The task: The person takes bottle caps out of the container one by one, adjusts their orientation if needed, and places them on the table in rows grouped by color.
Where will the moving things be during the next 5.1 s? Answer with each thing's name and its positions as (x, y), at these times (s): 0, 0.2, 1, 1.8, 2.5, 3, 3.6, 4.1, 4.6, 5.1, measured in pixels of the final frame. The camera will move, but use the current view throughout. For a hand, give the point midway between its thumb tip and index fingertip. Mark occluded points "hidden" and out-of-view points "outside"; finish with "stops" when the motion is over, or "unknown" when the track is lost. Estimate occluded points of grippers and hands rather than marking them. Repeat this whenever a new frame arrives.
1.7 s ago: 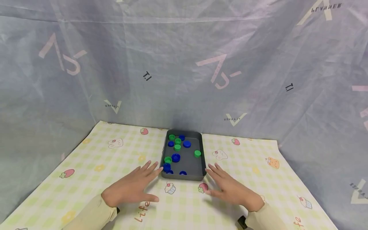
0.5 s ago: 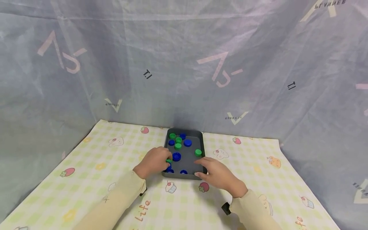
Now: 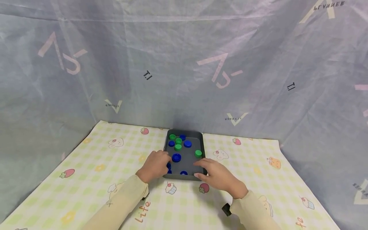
blue bottle cap: (169, 167) (169, 167) (169, 167) (168, 166) (167, 166) (168, 150) (173, 163) (170, 174) (164, 169) (139, 191)
left hand: (169, 166) (168, 166) (170, 167) (170, 166) (170, 165) (172, 150) (174, 165) (171, 171) (164, 164) (159, 159)
right hand: (195, 171) (195, 171) (195, 173) (195, 174) (195, 174) (194, 173) (181, 164) (173, 171) (165, 169) (138, 195)

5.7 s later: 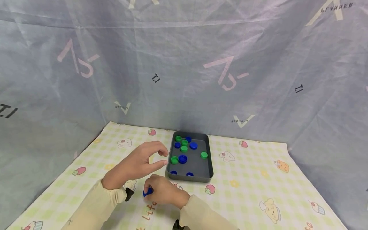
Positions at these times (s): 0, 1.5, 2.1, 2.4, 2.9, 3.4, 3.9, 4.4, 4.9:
green bottle cap: (174, 160) (176, 160) (177, 163) (181, 156) (176, 151) (179, 154) (186, 153) (192, 156) (194, 157)
left hand: (167, 160) (177, 161) (174, 165) (179, 160) (180, 159) (180, 162) (186, 161) (191, 166) (193, 167)
right hand: (146, 197) (193, 167) (195, 167) (195, 167) (193, 169) (189, 169) (189, 158) (193, 155) (195, 156)

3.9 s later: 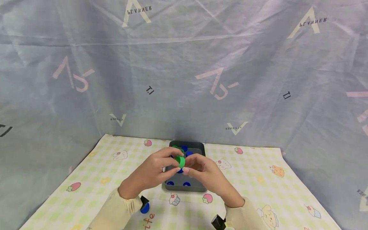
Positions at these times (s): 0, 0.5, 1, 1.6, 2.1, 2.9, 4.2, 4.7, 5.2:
green bottle cap: (181, 162) (186, 165) (188, 165) (186, 170) (166, 210) (146, 221) (143, 225) (143, 229) (143, 229)
left hand: (180, 170) (185, 175) (188, 176) (180, 175) (166, 157) (165, 164) (160, 169) (170, 170) (174, 178)
right hand: (184, 167) (187, 164) (189, 165) (186, 171) (165, 211) (144, 225) outside (159, 220) (179, 207)

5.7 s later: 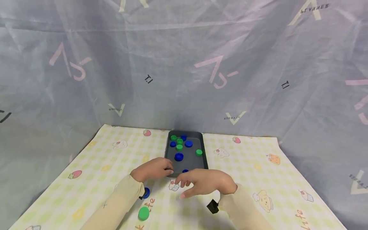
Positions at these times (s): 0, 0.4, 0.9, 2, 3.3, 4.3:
blue bottle cap: (169, 170) (169, 172) (173, 171) (165, 148) (177, 151) (161, 187)
left hand: (173, 173) (173, 177) (173, 174) (165, 153) (176, 160) (162, 151)
right hand: (178, 192) (178, 193) (177, 194) (179, 164) (179, 152) (159, 189)

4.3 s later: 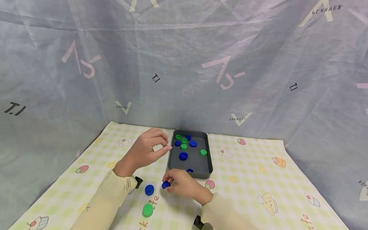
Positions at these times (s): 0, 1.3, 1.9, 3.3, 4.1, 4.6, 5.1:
blue bottle cap: (190, 171) (190, 171) hidden hidden (187, 169) (185, 168) (177, 156)
left hand: (168, 150) (171, 150) (178, 153) (187, 175) (183, 171) (182, 169) (182, 155)
right hand: (164, 187) (161, 193) (171, 187) (186, 193) (183, 195) stops

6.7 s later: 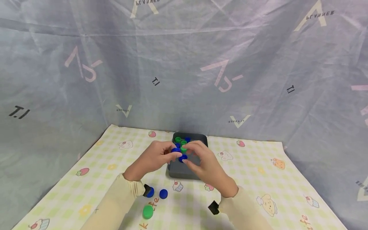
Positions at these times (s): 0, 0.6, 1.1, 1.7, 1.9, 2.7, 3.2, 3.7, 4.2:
blue bottle cap: (176, 151) (181, 154) (177, 179) (175, 193) stops
left hand: (178, 157) (184, 158) (168, 148) (170, 151) (171, 152) (174, 154) (182, 142) (186, 144) (185, 151)
right hand: (183, 156) (181, 158) (176, 181) (175, 195) (174, 195) (179, 194) (184, 192) (185, 194) (185, 195)

